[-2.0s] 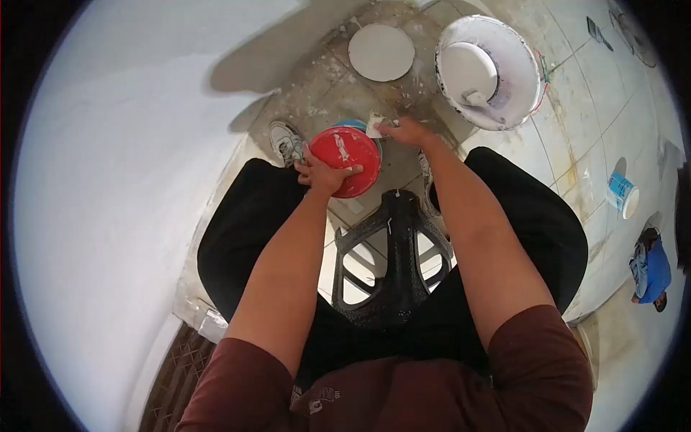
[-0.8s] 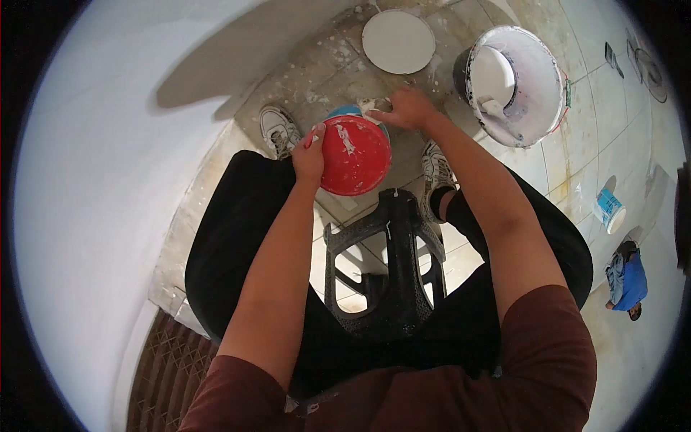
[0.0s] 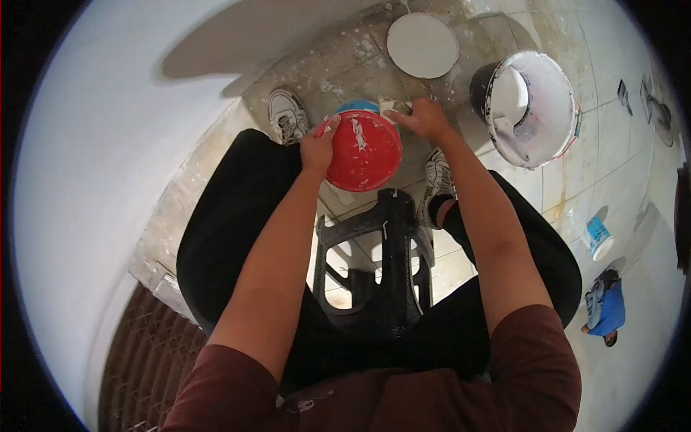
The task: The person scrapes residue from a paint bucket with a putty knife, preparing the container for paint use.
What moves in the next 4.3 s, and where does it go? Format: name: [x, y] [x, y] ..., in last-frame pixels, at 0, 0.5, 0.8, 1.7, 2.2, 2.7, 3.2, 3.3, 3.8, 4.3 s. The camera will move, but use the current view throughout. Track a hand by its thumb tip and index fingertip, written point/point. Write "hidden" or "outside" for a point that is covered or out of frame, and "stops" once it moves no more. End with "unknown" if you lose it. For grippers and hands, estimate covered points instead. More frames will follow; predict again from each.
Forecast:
putty knife with wooden handle: [398, 109] [412, 122] [410, 118] [398, 111] [397, 109] [397, 106] [392, 105] [394, 106] [402, 110] [418, 112]
right hand: [387, 115]/[414, 121] [401, 124]/[414, 130] [402, 111]/[416, 122] [390, 103]/[412, 118] [387, 102]/[414, 108] [387, 108]/[415, 106] [380, 106]/[403, 99] [385, 106]/[406, 109] [398, 114]/[416, 121] [413, 117]/[430, 120]

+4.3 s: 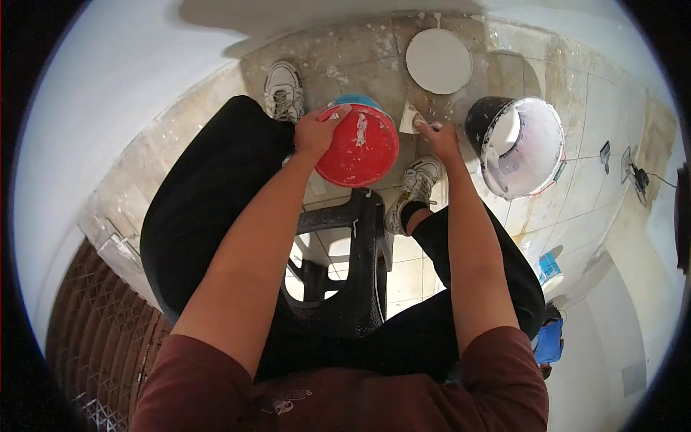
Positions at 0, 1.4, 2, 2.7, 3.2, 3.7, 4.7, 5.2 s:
blue paint bucket with red lid: [357, 144] [357, 142] [359, 146] [358, 147] [358, 148] [363, 151] [367, 167] [368, 154]
putty knife with wooden handle: [419, 122] [404, 118] [408, 123] [410, 127] [402, 109] [427, 151] [415, 145] [400, 118]
left hand: [348, 109]/[332, 110] [347, 110]/[334, 111] [355, 114]/[337, 111] [354, 115]/[333, 110] [355, 115]/[335, 111] [362, 121]/[339, 101] [366, 160]/[399, 142] [371, 139]/[392, 122]
right hand: [414, 126]/[426, 133] [410, 112]/[414, 119] [418, 113]/[427, 124] [421, 125]/[424, 141] [408, 90]/[421, 98] [428, 155]/[431, 165] [390, 132]/[402, 138] [376, 108]/[384, 115]

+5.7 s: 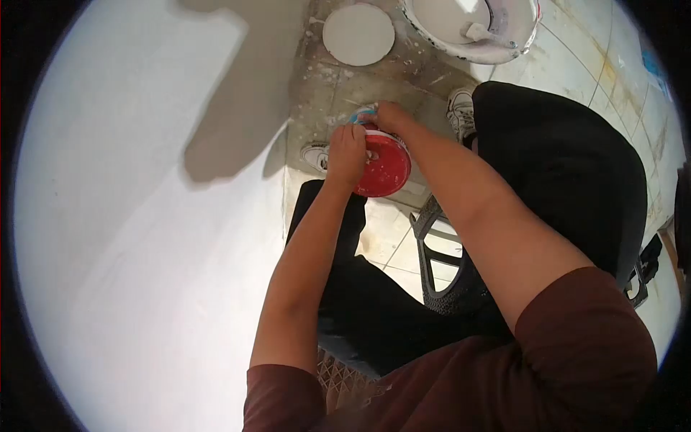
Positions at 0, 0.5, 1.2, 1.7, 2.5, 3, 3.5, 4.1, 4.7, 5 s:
blue paint bucket with red lid: [379, 160] [386, 159] [379, 162] [381, 164] [376, 154] [369, 165] [365, 158] stops
putty knife with wooden handle: [370, 111] [393, 114] [363, 114] [362, 114] [422, 67] [401, 63] stops
left hand: [367, 148]/[359, 135] [377, 153]/[371, 134] [363, 145]/[361, 129] [365, 147]/[359, 131] [369, 147]/[359, 121] [360, 148]/[330, 126] [387, 163]/[338, 178] stops
right hand: [358, 120]/[378, 113] [379, 133]/[388, 120] [383, 128]/[384, 123] [372, 131]/[374, 122] [418, 83]/[430, 80] [350, 146]/[360, 119] [364, 154]/[363, 109] [362, 155]/[355, 113] [364, 155]/[364, 115] [344, 152]/[351, 112]

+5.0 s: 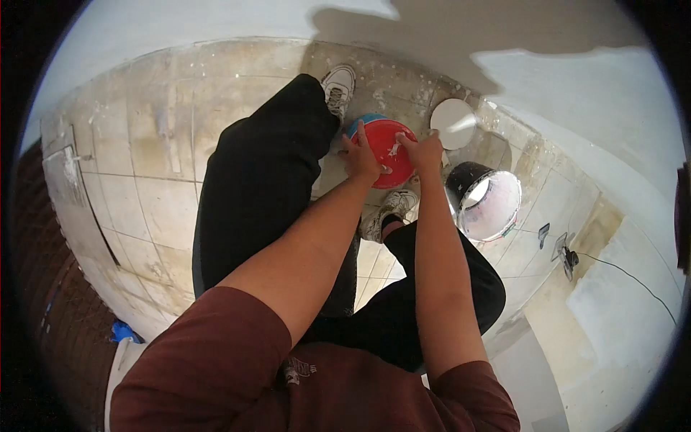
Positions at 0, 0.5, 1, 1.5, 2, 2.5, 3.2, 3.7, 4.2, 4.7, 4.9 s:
left hand: [386, 168]/[359, 121] [390, 159]/[379, 118] [389, 161]/[379, 120] [385, 158]/[378, 121] [387, 161]/[383, 125] [393, 161]/[394, 117] [390, 182]/[380, 122] stops
right hand: [396, 134]/[426, 138] [388, 134]/[423, 140] [389, 138]/[420, 135] [388, 139]/[415, 140] [391, 145]/[415, 144] [395, 151]/[420, 138] [392, 150]/[421, 139] [394, 150]/[417, 148] [396, 150]/[419, 148] [395, 151]/[426, 151] [396, 157]/[423, 157]

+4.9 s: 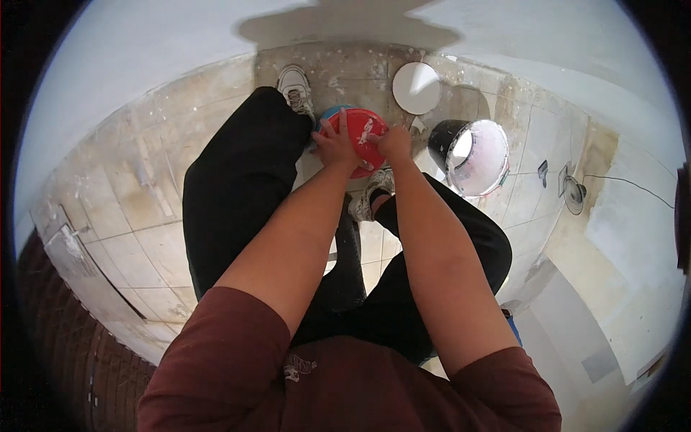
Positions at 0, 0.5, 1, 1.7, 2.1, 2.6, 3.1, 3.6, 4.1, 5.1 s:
blue paint bucket with red lid: [360, 139] [360, 139] [360, 141] [359, 141] [368, 156] [368, 155] [366, 150] [371, 146] [381, 145] [376, 153]
putty knife with wooden handle: [417, 127] [417, 127] [417, 127] [417, 127] [417, 127] [417, 127] [417, 127] [417, 127] [416, 136] [397, 135]
left hand: [366, 168]/[340, 110] [368, 168]/[339, 110] [370, 167]/[339, 110] [371, 167]/[341, 112] [375, 149]/[394, 131] [366, 142]/[389, 133] [364, 138]/[384, 127] [355, 148]/[379, 135] [361, 147]/[381, 137] [371, 135]/[379, 130]
right hand: [366, 137]/[394, 129] [367, 144]/[393, 135] [368, 137]/[390, 134] [373, 136]/[391, 136] [396, 137]/[398, 139] [388, 141]/[382, 140] [380, 133]/[382, 137] [371, 144]/[374, 149] [405, 147]/[413, 151] [408, 138]/[411, 151]

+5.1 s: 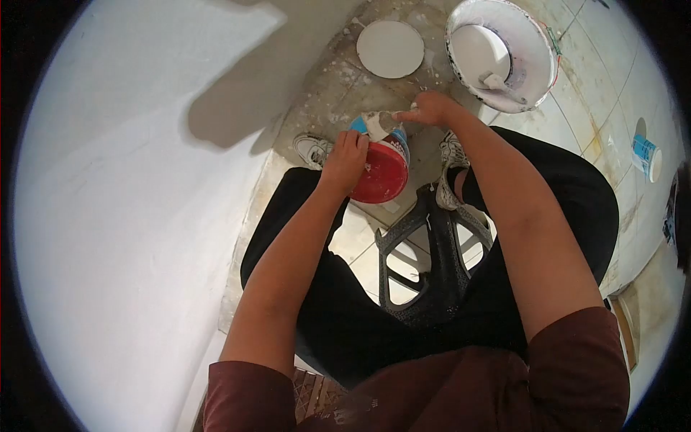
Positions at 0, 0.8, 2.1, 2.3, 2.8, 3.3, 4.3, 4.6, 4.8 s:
blue paint bucket with red lid: [379, 162] [372, 150] [375, 148] [372, 147] [370, 147] [373, 148] [368, 145] stops
putty knife with wooden handle: [393, 121] [379, 103] [371, 109] [367, 109] [367, 109] [393, 99] [390, 102] [410, 103] [421, 107]
left hand: [359, 153]/[362, 143] [340, 147]/[329, 145] [340, 136]/[344, 138] [338, 134]/[341, 137] [338, 133]/[341, 135] [337, 136]/[341, 139] [339, 131]/[340, 132] [339, 122]/[339, 126] [342, 120]/[340, 124]
right hand: [396, 118]/[427, 115] [367, 102]/[393, 88] [359, 108]/[391, 107] [355, 111]/[386, 105] [352, 109]/[381, 106] [413, 26]/[405, 38] [376, 84]/[384, 91] [405, 83]/[412, 98] [432, 60]/[420, 79]

